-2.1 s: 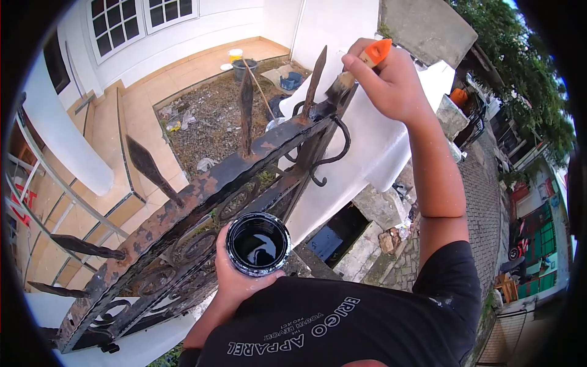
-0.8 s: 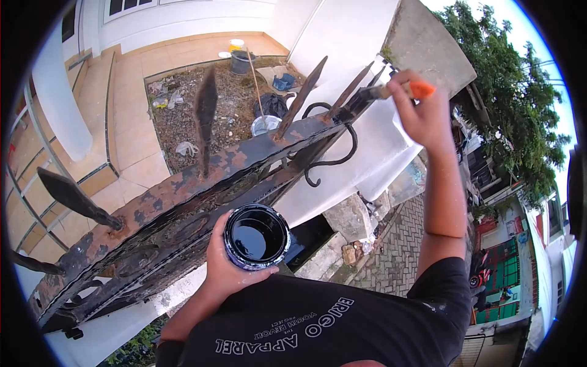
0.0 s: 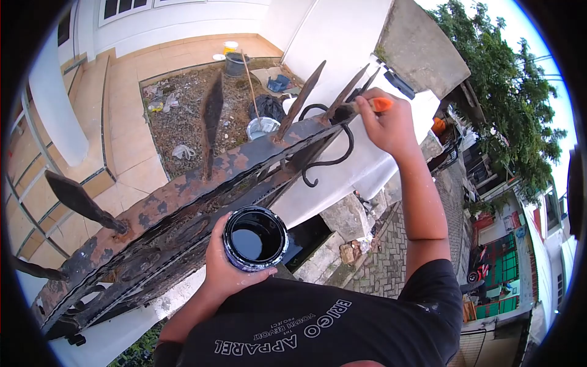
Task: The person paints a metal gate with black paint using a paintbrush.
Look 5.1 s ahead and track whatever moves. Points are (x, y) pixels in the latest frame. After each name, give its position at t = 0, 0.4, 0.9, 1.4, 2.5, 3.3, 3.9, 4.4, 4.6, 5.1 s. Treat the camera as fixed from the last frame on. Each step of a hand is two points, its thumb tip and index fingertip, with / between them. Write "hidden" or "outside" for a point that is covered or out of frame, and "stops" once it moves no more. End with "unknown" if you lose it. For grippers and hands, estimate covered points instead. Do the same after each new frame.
orange-handled paintbrush: (361, 107) (394, 118) (381, 143) (378, 150) (375, 161) (372, 144) (406, 118) (417, 95) (411, 109) (417, 94)
open can of black paint: (255, 239) (253, 242) (256, 241) (260, 237) (258, 230) (276, 220) (288, 215) (291, 216) stops
left hand: (272, 271)/(229, 214) (270, 275)/(229, 217) (275, 274)/(232, 215) (278, 271)/(236, 209) (281, 263)/(235, 205) (297, 250)/(254, 195) (308, 247)/(265, 193) (310, 247)/(269, 193) stops
right hand: (361, 99)/(364, 101) (390, 112)/(390, 114) (386, 142)/(383, 141) (389, 151)/(384, 150) (372, 163)/(375, 165) (373, 159)/(376, 154) (405, 124)/(406, 120) (415, 97)/(415, 92) (409, 108)/(411, 104) (419, 93)/(419, 90)

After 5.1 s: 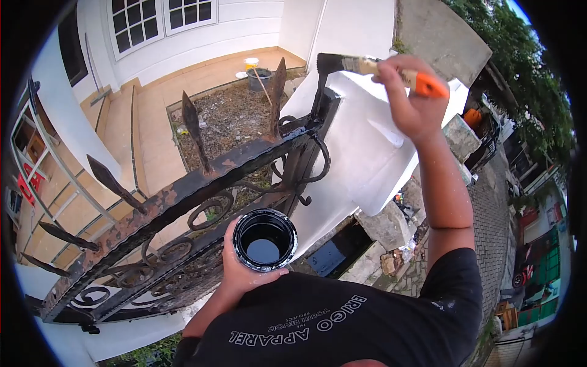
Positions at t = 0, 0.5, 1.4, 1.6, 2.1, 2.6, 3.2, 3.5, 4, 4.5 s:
orange-handled paintbrush: (381, 72) (377, 75) (335, 167) (338, 143) (313, 185) (338, 122) (334, 137) (337, 150) (352, 219) (293, 235)
open can of black paint: (264, 239) (251, 248) (227, 264) (221, 263) (225, 260) (228, 260) (229, 259) (231, 257) (253, 244) (262, 246)
right hand: (382, 70)/(383, 65) (378, 83)/(380, 78) (333, 173)/(332, 164) (334, 159)/(338, 149) (309, 200)/(313, 192) (340, 114)/(339, 113) (335, 151)/(336, 146) (344, 173)/(341, 167) (374, 208)/(365, 210) (285, 234)/(292, 234)

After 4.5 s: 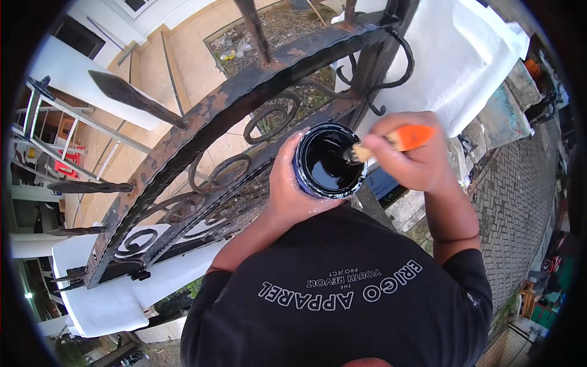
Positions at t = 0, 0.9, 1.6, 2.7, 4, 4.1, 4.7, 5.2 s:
orange-handled paintbrush: (376, 147) (401, 165) (423, 60) (407, 72) hidden hidden (408, 39) outside
open can of black paint: (330, 161) (319, 154) (278, 176) (259, 187) (266, 183) (266, 182) (267, 183) (271, 183)
left hand: (341, 195)/(298, 135) (336, 189)/(287, 130) (300, 212)/(249, 150) (279, 225)/(234, 159) (290, 220)/(235, 158) (290, 217)/(235, 157) (297, 220)/(239, 157) (302, 220)/(238, 160)
right hand: (366, 144)/(373, 146) (428, 183)/(414, 177) (436, 64)/(425, 59) (414, 96)/(409, 81) unknown

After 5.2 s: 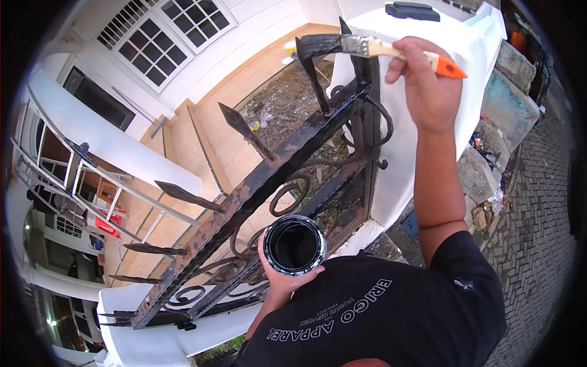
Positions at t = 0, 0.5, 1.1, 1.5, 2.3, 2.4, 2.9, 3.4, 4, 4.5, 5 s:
orange-handled paintbrush: (381, 50) (348, 112) (379, 141) (374, 147) (366, 142) (365, 139) (378, 128) (342, 143) (292, 114) (277, 124) (417, 112)
open can of black paint: (294, 245) (297, 245) (301, 244) (299, 247) (300, 246) (300, 246) (302, 246) (295, 256) (287, 266) (278, 271) (276, 257)
right hand: (412, 47)/(395, 42) (362, 140)/(355, 134) (384, 161)/(382, 154) (378, 164)/(377, 156) (384, 158)/(376, 149) (383, 157)/(376, 153) (387, 141)/(384, 135) (337, 154)/(340, 140) (265, 126)/(300, 101) (258, 124)/(284, 113) (431, 112)/(431, 102)

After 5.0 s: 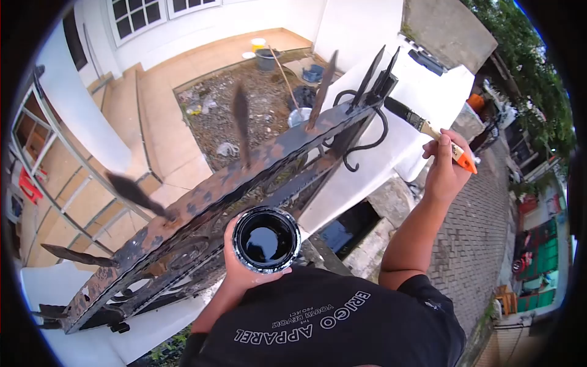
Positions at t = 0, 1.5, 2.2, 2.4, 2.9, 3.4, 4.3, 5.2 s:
orange-handled paintbrush: (431, 132) (407, 133) (394, 214) (363, 229) (362, 219) (363, 213) (388, 145) (371, 88)
open can of black paint: (266, 239) (302, 209) (313, 221) (305, 232) (300, 236) (295, 230) (275, 237) (256, 251)
left hand: (288, 273)/(241, 215) (327, 236)/(276, 191) (323, 251)/(292, 196) (311, 258)/(283, 207) (304, 261)/(277, 213) (305, 256)/(270, 209) (298, 268)/(252, 213) (280, 278)/(230, 231)
right hand: (443, 135)/(441, 129) (400, 146)/(410, 138) (413, 208)/(412, 206) (360, 221)/(364, 224) (366, 207)/(364, 209) (377, 197)/(371, 200) (415, 148)/(401, 140) (361, 76)/(371, 80)

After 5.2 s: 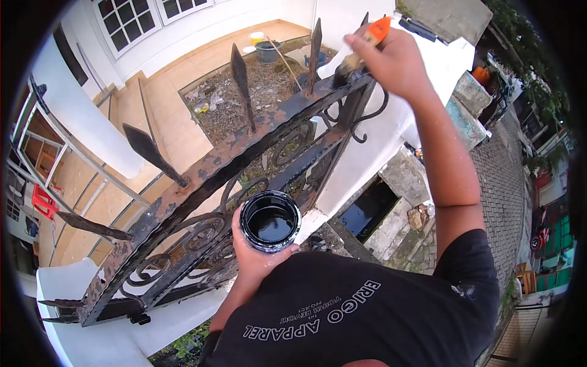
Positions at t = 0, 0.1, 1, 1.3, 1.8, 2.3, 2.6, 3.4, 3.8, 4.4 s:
orange-handled paintbrush: (361, 51) (350, 55) (385, 94) (370, 122) (383, 139) (371, 136) (366, 132) (353, 156) (358, 133) (386, 55)
left hand: (296, 247)/(243, 204) (296, 246)/(243, 204) (294, 248)/(244, 205) (294, 247)/(244, 204) (296, 243)/(240, 203) (293, 243)/(239, 201) (293, 244)/(238, 201) (289, 246)/(231, 205) (293, 248)/(237, 207) (296, 243)/(236, 205)
right hand: (348, 40)/(360, 45) (341, 41)/(351, 46) (380, 99)/(382, 95) (379, 139)/(375, 134) (379, 143)/(381, 139) (369, 149)/(378, 139) (370, 151)/(377, 140) (351, 182)/(358, 170) (367, 159)/(367, 145) (387, 67)/(385, 60)

